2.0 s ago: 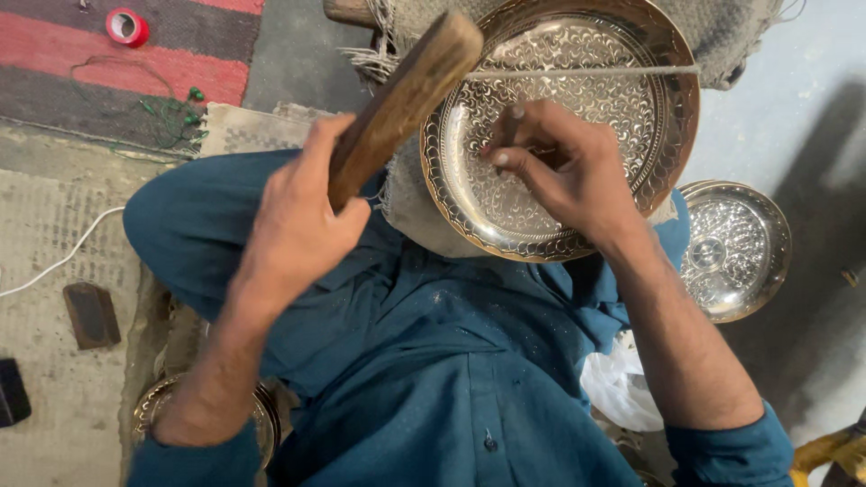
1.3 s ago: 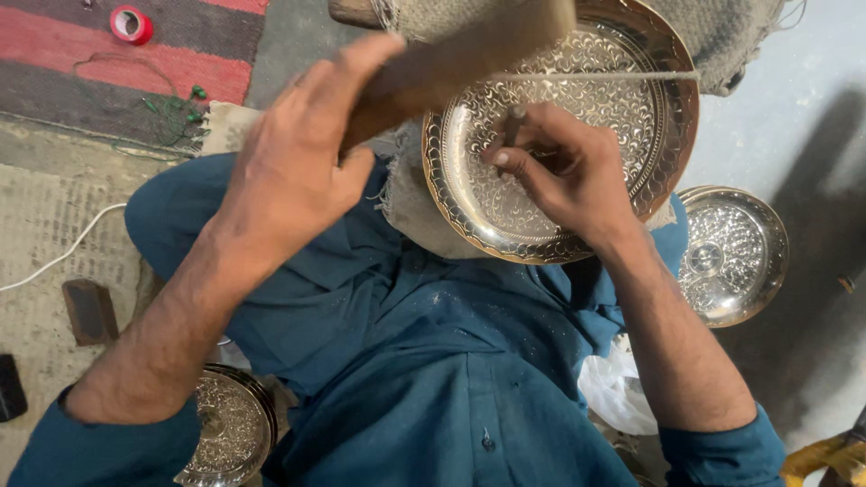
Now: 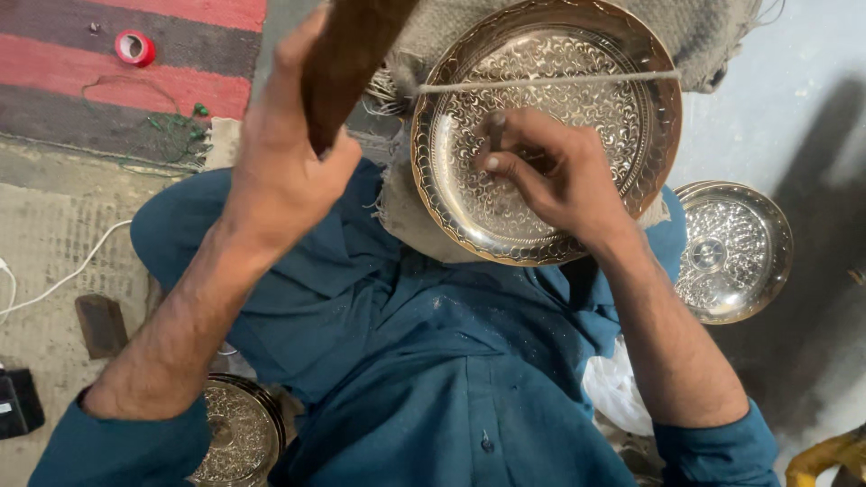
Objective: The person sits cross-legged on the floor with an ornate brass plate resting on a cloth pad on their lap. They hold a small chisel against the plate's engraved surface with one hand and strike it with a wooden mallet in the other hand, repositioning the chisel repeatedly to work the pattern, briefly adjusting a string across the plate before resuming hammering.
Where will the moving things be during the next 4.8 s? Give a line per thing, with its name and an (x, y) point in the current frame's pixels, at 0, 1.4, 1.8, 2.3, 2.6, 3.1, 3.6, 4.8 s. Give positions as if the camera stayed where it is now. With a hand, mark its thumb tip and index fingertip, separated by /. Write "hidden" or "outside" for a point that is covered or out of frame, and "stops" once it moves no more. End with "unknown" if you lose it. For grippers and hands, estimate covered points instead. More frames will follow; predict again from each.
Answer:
wooden mallet stick: (345, 68) (391, 117) (378, 117) (371, 81) (387, 106) (392, 70) (385, 106) (385, 98)
left hand: (345, 134)/(365, 55) (345, 139)/(372, 57) (334, 131)/(373, 57) (339, 142)/(342, 53) (346, 134)/(375, 46) (343, 125)/(375, 40) (335, 132)/(372, 49) (356, 164)/(368, 74)

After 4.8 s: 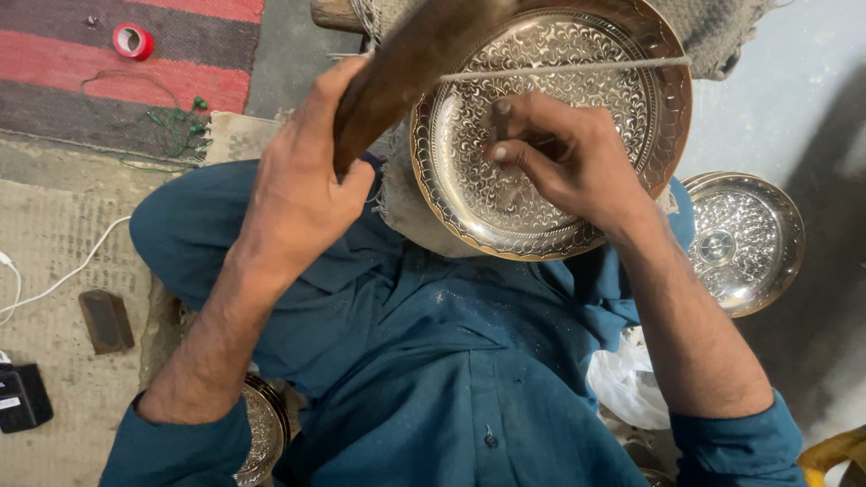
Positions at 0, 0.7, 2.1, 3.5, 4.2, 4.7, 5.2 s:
wooden mallet stick: (386, 92) (391, 119) (283, 230) (302, 215) (366, 147) (361, 151) (353, 140)
small metal chisel: (501, 129) (501, 133) (554, 290) (498, 175) (492, 178) stops
left hand: (357, 160)/(367, 68) (345, 142)/(357, 63) (295, 263)/(282, 220) (320, 258)/(311, 215) (326, 211)/(326, 138) (318, 187)/(355, 104) (324, 171)/(371, 80)
right hand: (499, 148)/(503, 142) (495, 150)/(494, 140) (561, 286)/(552, 234) (492, 189)/(498, 153) (481, 198)/(492, 161) stops

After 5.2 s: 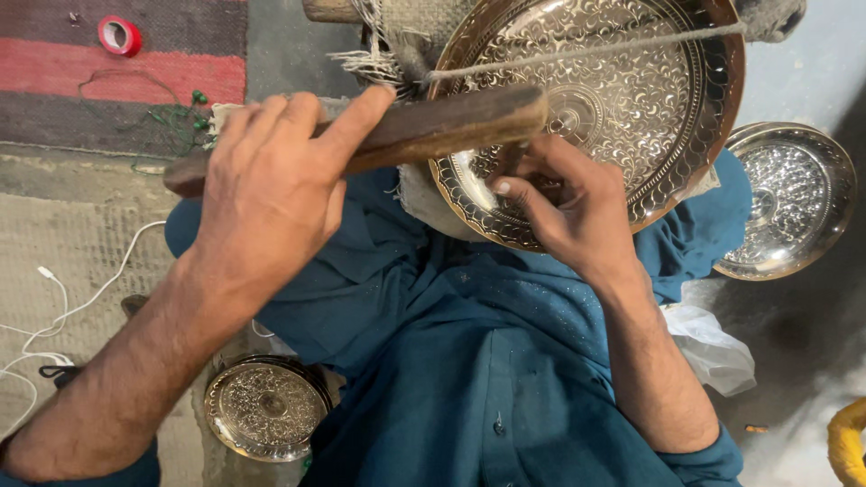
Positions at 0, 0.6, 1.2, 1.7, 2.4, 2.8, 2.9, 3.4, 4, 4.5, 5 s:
wooden mallet stick: (368, 142) (366, 141) (348, 94) (368, 149) (381, 162) (367, 157) (362, 129) (342, 116) (346, 121) (366, 170) (379, 154)
left hand: (341, 175)/(382, 78) (333, 162)/(372, 77) (334, 165)/(326, 57) (347, 217)/(338, 130) (347, 203)/(371, 112) (328, 186)/(357, 104) (342, 187)/(351, 94) (340, 185)/(331, 84) (330, 192)/(322, 105) (369, 229)/(346, 153) (355, 211)/(350, 122)
right hand: (499, 184)/(511, 149) (498, 187)/(506, 152) (497, 185)/(510, 149) (499, 194)/(501, 165) (498, 190)/(503, 170) (498, 192)/(501, 165) (498, 191)/(502, 170) (496, 192)/(501, 163) (501, 189)/(501, 158) (499, 204)/(501, 174) (500, 199)/(500, 176)

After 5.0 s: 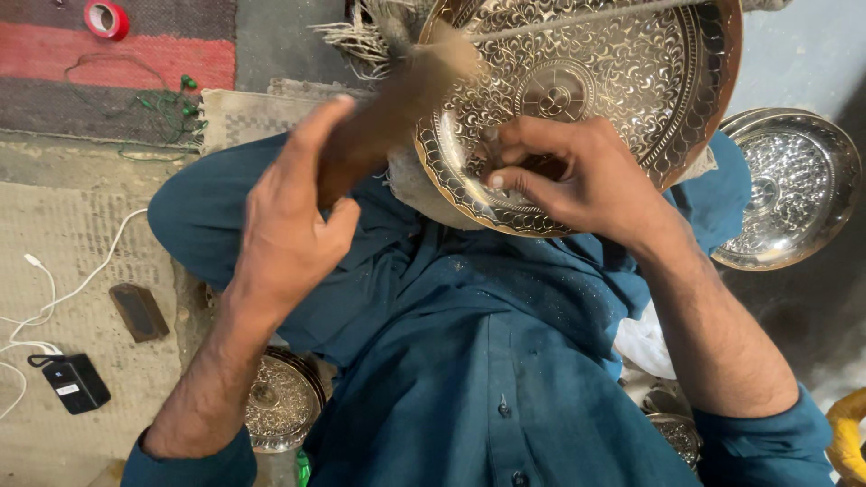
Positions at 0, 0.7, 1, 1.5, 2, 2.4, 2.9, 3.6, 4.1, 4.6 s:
wooden mallet stick: (368, 135) (376, 176) (382, 170) (385, 169) (352, 143) (346, 134) (355, 137) (348, 313) (397, 318) (397, 318)
small metal chisel: (491, 154) (501, 155) (500, 158) (498, 157) (497, 159) (498, 156) (498, 156) (649, 237) (596, 257) (776, 194)
left hand: (344, 195)/(336, 101) (374, 231)/(355, 166) (377, 226)/(355, 154) (357, 214)/(358, 128) (356, 208)/(359, 127) (360, 202)/(328, 121) (351, 199)/(333, 114) (350, 342)/(351, 297) (417, 223)/(403, 201) (422, 132)/(401, 56)
right hand: (492, 182)/(492, 159) (506, 187)/(494, 155) (503, 188)/(497, 154) (502, 187)/(500, 155) (503, 186)/(497, 155) (504, 183)/(500, 156) (502, 183)/(497, 155) (664, 217)/(655, 212) (603, 259)/(581, 249) (760, 189)/(755, 184)

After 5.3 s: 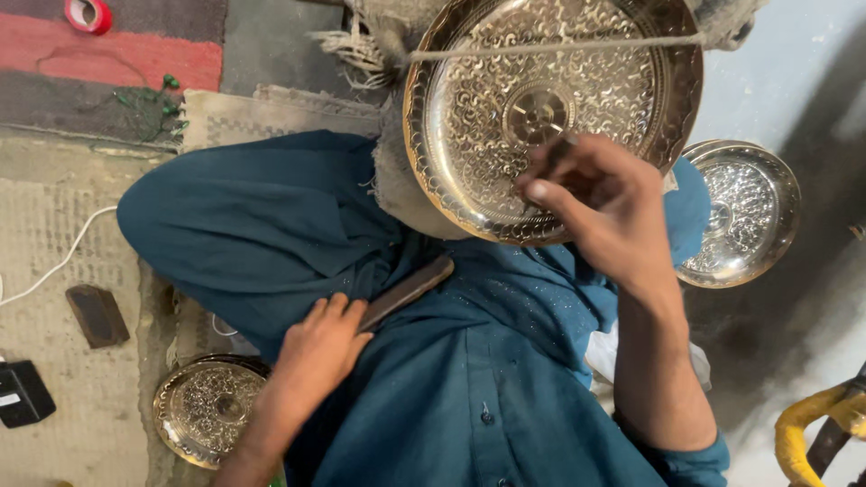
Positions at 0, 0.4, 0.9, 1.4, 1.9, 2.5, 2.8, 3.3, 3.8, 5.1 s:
wooden mallet stick: (376, 310) (344, 283) (374, 160) (402, 131) (364, 148) (372, 167) (374, 170) (337, 196) (372, 173) (360, 138)
small metal chisel: (548, 166) (509, 158) (510, 163) (508, 168) (499, 165) (488, 167) (480, 173) (522, 149) (487, 159) (489, 162)
left hand: (368, 336)/(361, 302) (332, 328)/(340, 279) (347, 208)/(343, 155) (346, 180)/(394, 87) (331, 193)/(365, 97) (344, 221)/(348, 131) (335, 214)/(351, 132) (337, 244)/(322, 168) (355, 230)/(349, 151) (331, 192)/(357, 107)
right hand: (537, 188)/(544, 168) (501, 179)/(502, 146) (499, 184)/(503, 159) (495, 189)/(501, 167) (491, 187)/(488, 159) (494, 191)/(489, 155) (485, 197)/(473, 172) (513, 174)/(509, 152) (484, 185)/(484, 161) (491, 185)/(485, 163)

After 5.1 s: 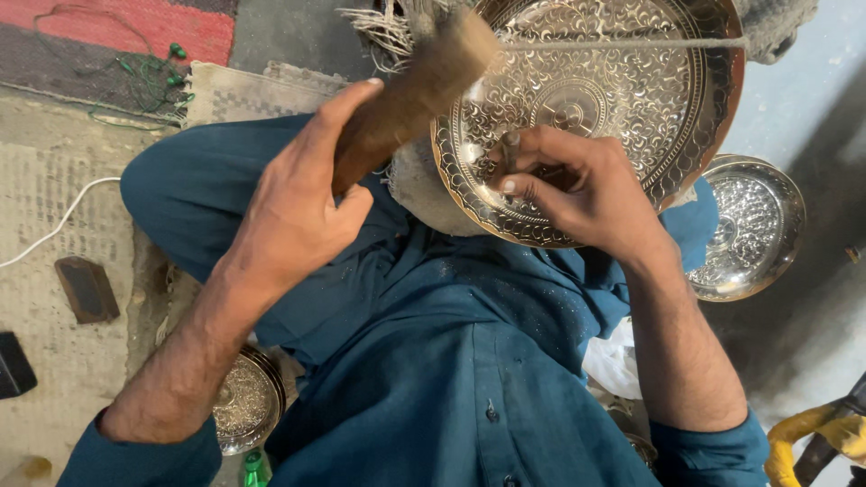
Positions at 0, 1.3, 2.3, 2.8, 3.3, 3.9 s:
wooden mallet stick: (386, 124) (398, 136) (387, 124) (387, 155) (399, 161) (412, 99)
small metal chisel: (509, 160) (507, 159) (503, 162) (504, 162) (530, 162) (532, 152)
left hand: (346, 179)/(383, 93) (365, 175)/(375, 87) (367, 187)/(377, 91) (352, 189)/(372, 105) (386, 221)/(380, 142) (385, 173)/(395, 64)
right hand: (509, 183)/(505, 160) (511, 183)/(505, 163) (503, 188)/(505, 167) (506, 183)/(505, 156) (523, 182)/(527, 153) (520, 175)/(532, 142)

